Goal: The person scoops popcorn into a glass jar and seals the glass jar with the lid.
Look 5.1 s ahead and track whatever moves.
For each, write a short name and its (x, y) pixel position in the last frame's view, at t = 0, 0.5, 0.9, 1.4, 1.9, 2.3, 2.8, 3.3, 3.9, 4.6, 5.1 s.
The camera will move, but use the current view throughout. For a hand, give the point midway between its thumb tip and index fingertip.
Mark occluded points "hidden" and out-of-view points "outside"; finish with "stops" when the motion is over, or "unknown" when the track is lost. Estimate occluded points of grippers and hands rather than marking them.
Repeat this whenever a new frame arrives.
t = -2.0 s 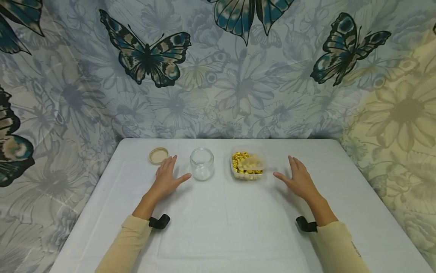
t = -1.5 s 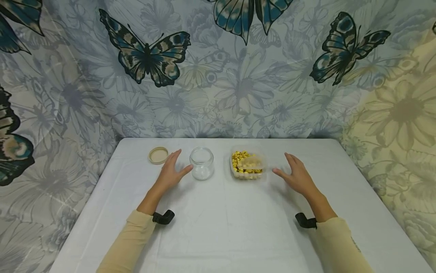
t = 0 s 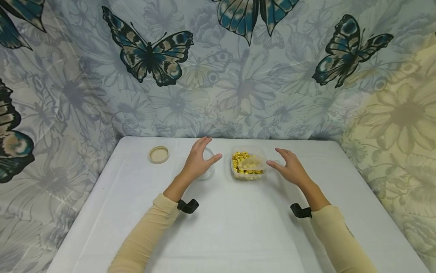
translucent plastic scoop: (256, 164) (256, 164) (256, 164) (256, 164) (256, 164) (256, 164) (262, 156) (266, 153) (262, 159) (258, 162) (258, 162)
left hand: (222, 146) (236, 149) (243, 153) (245, 160) (244, 164) (244, 164) (244, 164) (246, 165) stops
right hand: (278, 155) (277, 156) (279, 157) (280, 158) (282, 159) (279, 160) (289, 144) (282, 140) (284, 147) (279, 160) (279, 161)

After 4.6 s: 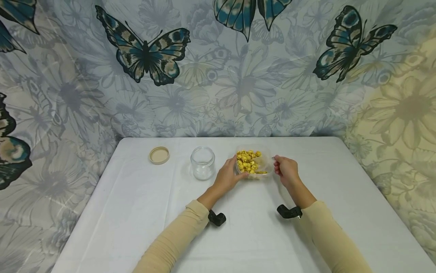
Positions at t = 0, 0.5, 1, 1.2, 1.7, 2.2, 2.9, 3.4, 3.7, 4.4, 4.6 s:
right hand: (280, 157) (280, 158) (285, 158) (282, 158) (287, 159) (287, 157) (286, 155) (286, 154) (286, 153) (287, 150) (287, 149)

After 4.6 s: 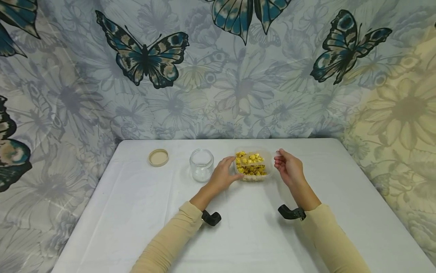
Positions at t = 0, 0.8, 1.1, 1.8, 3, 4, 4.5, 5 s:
translucent plastic scoop: (257, 159) (253, 153) (250, 151) (240, 148) (224, 147) (222, 144) (218, 143) (222, 142)
right hand: (285, 150) (281, 145) (277, 143) (266, 140) (250, 137) (242, 131) (235, 128) (241, 127)

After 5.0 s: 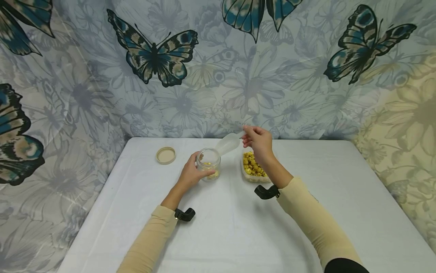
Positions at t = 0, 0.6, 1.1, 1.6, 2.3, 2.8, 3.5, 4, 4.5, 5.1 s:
translucent plastic scoop: (230, 143) (230, 143) (232, 143) (232, 143) (236, 142) (241, 140) (253, 139) (259, 139) (265, 141) (271, 145)
left hand: (213, 161) (213, 161) (213, 162) (212, 162) (212, 161) (212, 156) (218, 150) (226, 149) (237, 151) (244, 155)
right hand: (250, 128) (251, 128) (254, 127) (255, 127) (259, 126) (266, 125) (279, 124) (284, 124) (291, 127) (296, 131)

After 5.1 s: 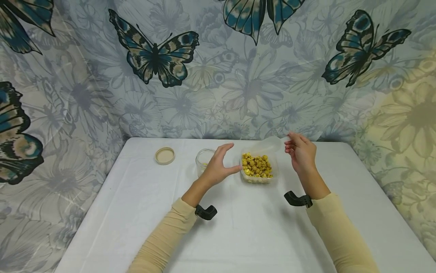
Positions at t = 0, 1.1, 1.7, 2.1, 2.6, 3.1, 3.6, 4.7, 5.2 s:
translucent plastic scoop: (270, 146) (275, 150) (275, 154) (274, 156) (270, 159) (265, 163) stops
left hand: (244, 155) (251, 164) (252, 167) stops
right hand: (295, 132) (300, 137) (300, 141) (293, 143) (288, 146) (283, 155) (285, 159) (292, 158) (293, 157)

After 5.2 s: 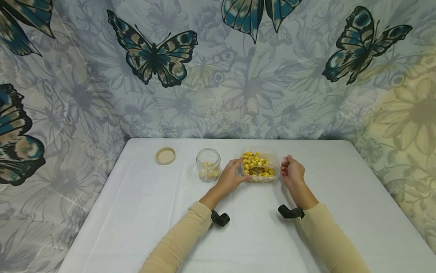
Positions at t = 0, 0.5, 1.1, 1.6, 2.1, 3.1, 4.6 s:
translucent plastic scoop: (264, 162) (265, 160) (265, 159) (266, 159) (266, 158) (264, 154) (252, 145)
right hand: (294, 156) (295, 155) (295, 154) (296, 153) (295, 152) (295, 146) (282, 137)

